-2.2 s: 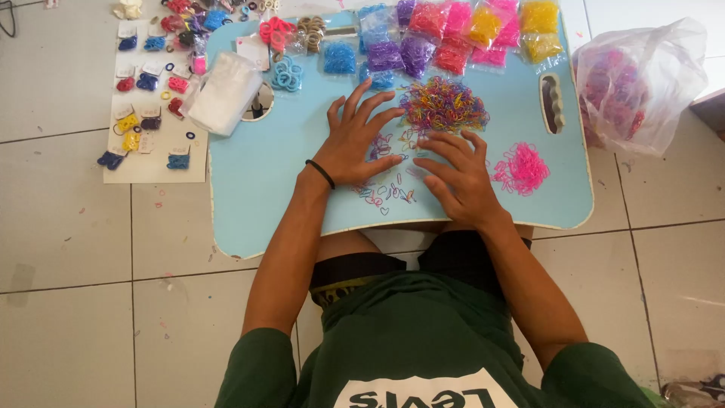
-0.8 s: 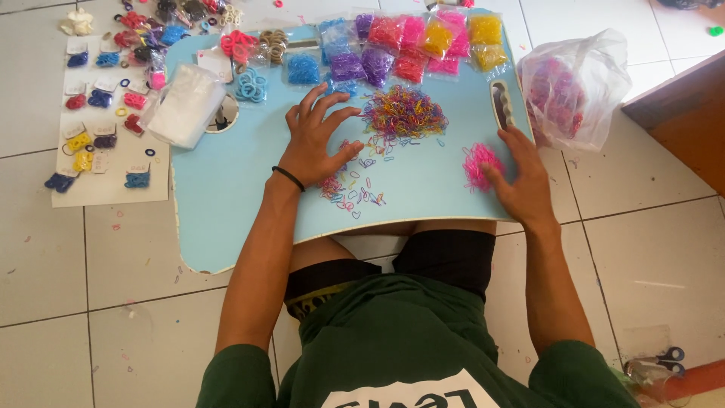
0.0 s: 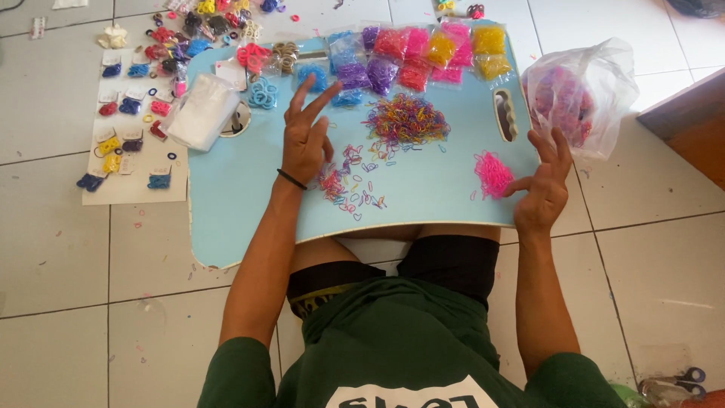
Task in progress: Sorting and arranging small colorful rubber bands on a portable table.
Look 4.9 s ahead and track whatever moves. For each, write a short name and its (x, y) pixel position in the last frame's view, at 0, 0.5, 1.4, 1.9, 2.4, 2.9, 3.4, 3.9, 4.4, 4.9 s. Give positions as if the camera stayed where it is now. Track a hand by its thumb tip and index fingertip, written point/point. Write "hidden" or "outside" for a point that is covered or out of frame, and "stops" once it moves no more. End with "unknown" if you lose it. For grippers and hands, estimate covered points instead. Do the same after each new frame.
left hand: (316, 118)/(347, 103) (380, 232)/(369, 137) (622, 352)/(655, 241) (457, 265)/(447, 180) (447, 243)/(436, 171) (350, 196)/(376, 162) (395, 235)/(398, 257) (411, 254)/(402, 274) (406, 244)/(393, 250) (431, 252)/(414, 246)
right hand: (542, 177)/(508, 158) (477, 224)/(505, 140) (446, 356)/(349, 305) (396, 327)/(325, 322) (405, 188)/(370, 146) (432, 179)/(402, 167) (375, 294)/(337, 225) (384, 300)/(353, 244) (446, 282)/(402, 215) (476, 278)/(378, 264)

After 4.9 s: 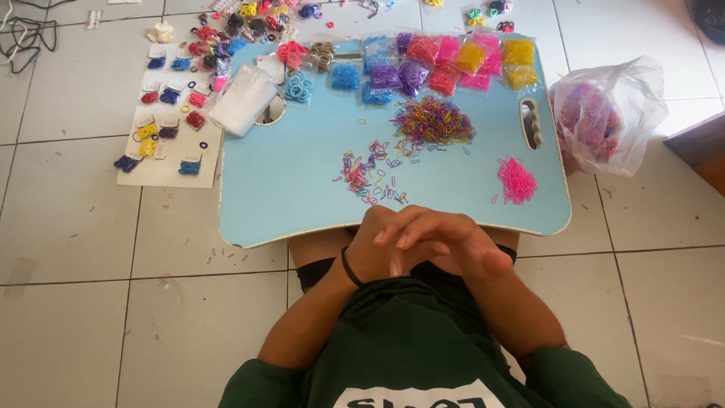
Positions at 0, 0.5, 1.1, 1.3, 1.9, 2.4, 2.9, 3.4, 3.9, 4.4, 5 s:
loose bunch of mixed-color rubber bands: (366, 173) (366, 173) (366, 173) (366, 173) (366, 173) (366, 173) (358, 178) (359, 177) (355, 180) (359, 180) (385, 185)
left hand: (446, 251)/(429, 244) (444, 267)/(421, 266) (444, 248)/(444, 213) (436, 246)/(447, 201) (414, 168)/(412, 166) (389, 153)/(386, 146) (348, 179)/(350, 167) (345, 179)/(350, 168) (344, 177)/(347, 165) (344, 178)/(347, 165) (439, 156)/(435, 158)
right hand: (496, 255)/(400, 242) (513, 244)/(414, 232) (483, 204)/(407, 206) (469, 207)/(394, 211) (434, 136)/(380, 162) (368, 126)/(344, 149) (373, 195)/(368, 180) (368, 196)/(364, 172) (362, 167)/(364, 167) (375, 166)/(380, 166) (456, 163)/(456, 164)

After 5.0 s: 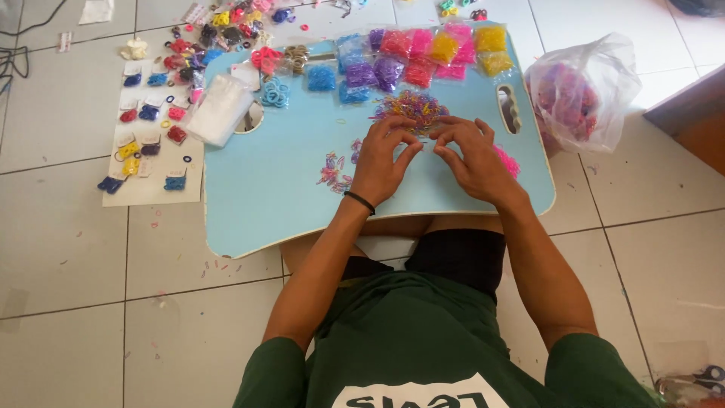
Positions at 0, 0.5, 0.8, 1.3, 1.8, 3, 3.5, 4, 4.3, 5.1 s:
loose bunch of mixed-color rubber bands: (338, 172) (338, 172) (338, 172) (338, 172) (356, 167) stops
left hand: (419, 144)/(415, 147) (389, 147)/(387, 152) (340, 147)/(337, 149) (339, 170)/(343, 159) (346, 176)/(354, 162) (362, 185)/(363, 169) (335, 171)/(343, 165) (332, 183)/(349, 173) (337, 185)/(352, 181) (340, 186)/(354, 172)
right hand: (437, 150)/(437, 151) (508, 149)/(508, 150) (432, 173)/(436, 172) (385, 169)/(382, 164) (369, 182)/(366, 165) (370, 182)/(372, 175) (377, 174)/(381, 173) (371, 185)/(369, 176) (362, 196)/(359, 174) (361, 203)/(358, 177)

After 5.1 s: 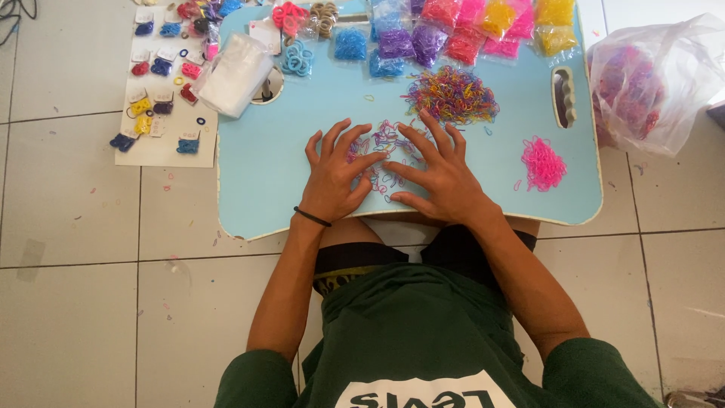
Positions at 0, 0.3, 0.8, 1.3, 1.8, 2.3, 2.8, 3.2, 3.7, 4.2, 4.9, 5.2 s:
loose bunch of mixed-color rubber bands: (384, 153) (384, 155) (384, 154) (387, 151) (387, 153) (387, 154) (384, 150) (383, 151) (383, 151) (388, 152) (375, 156) (369, 148)
left hand: (365, 174)/(382, 160) (363, 169)/(377, 158) (366, 170)/(378, 160) (368, 173)/(380, 162) (369, 172)/(378, 161) (373, 179)/(379, 176) (364, 188)/(377, 189) (367, 188)/(381, 187) (367, 186)/(381, 182) (378, 174)/(374, 172) (313, 136)/(318, 126) (314, 136)/(318, 126)
right hand: (387, 197)/(386, 168) (411, 168)/(412, 162) (414, 183)/(412, 173) (468, 180)/(461, 175) (530, 166)/(534, 162) (495, 169)/(504, 147) (396, 203)/(391, 190) (397, 206)/(393, 193) (399, 213)/(398, 196) (417, 207)/(416, 189) (409, 199)/(411, 168) (369, 203)/(357, 182)

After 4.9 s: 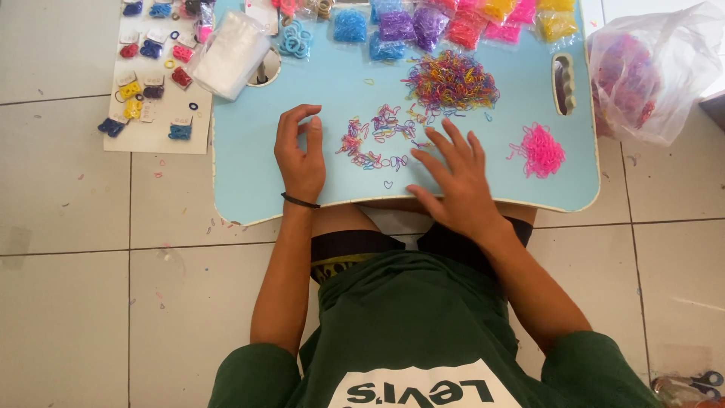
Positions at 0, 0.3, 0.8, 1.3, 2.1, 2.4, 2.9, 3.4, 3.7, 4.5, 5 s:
loose bunch of mixed-color rubber bands: (375, 141) (369, 132) (385, 133) (385, 130) (382, 125) (380, 126) (381, 126) (370, 127) (376, 125) (392, 130) (379, 126)
left hand: (313, 119)/(318, 108) (314, 118)/(318, 108) (363, 143)/(368, 139) (376, 155)/(373, 157) (368, 148)/(374, 135) (356, 147)/(368, 137) (352, 150)/(367, 149) (348, 145)/(358, 149) (348, 145)/(357, 148) (342, 141)/(353, 133) (325, 136)/(335, 123)
right hand: (409, 184)/(411, 153) (368, 188)/(356, 167) (414, 169)/(409, 155) (397, 169)/(397, 152) (383, 173)/(387, 149) (379, 176)/(381, 149) (394, 168)/(396, 148) (372, 175)/(373, 148) (378, 191)/(377, 168) (509, 148)/(518, 151) (401, 190)/(399, 153)

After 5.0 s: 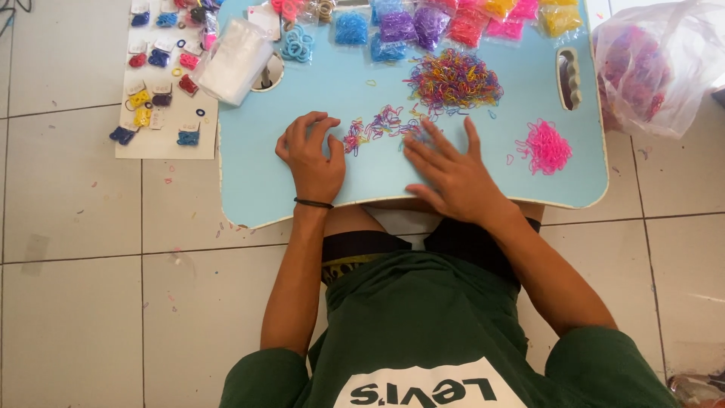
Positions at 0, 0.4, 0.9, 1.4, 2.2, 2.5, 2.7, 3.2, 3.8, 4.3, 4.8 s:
loose bunch of mixed-color rubber bands: (382, 127) (378, 125) (378, 126) (389, 121) (396, 118) (400, 117) (404, 112) (397, 117) (400, 111) stops
left hand: (329, 138)/(338, 125) (331, 139)/(341, 126) (333, 140)/(343, 127) (333, 141)/(344, 129) (342, 138)/(348, 130) (340, 138)/(349, 131) (337, 138)/(348, 131) (344, 139)/(350, 133) (366, 155)/(372, 151) (339, 142)/(350, 137) (352, 149)/(366, 143)
right hand: (405, 190)/(402, 153) (378, 175)/(376, 133) (370, 168)/(368, 130) (368, 164)/(363, 127) (388, 170)/(384, 138) (386, 176)/(383, 142) (374, 175)/(371, 139) (380, 156)/(376, 139) (398, 141)/(397, 133) (373, 160)/(371, 148) (389, 154)/(387, 146)

